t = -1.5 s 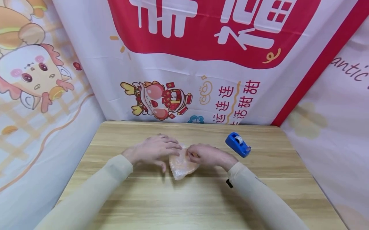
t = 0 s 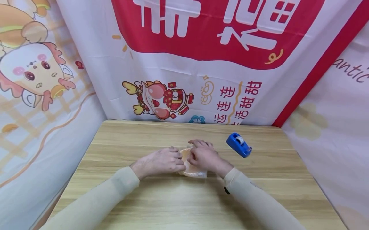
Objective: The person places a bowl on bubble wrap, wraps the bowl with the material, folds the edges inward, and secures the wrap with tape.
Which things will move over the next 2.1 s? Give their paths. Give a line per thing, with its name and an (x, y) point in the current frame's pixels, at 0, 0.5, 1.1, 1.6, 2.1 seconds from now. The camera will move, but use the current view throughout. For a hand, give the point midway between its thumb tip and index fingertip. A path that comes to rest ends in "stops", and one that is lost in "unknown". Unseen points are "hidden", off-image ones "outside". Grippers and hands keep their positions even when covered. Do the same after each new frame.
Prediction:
right hand: (189, 160) (189, 161) (187, 150) (188, 148) (191, 142)

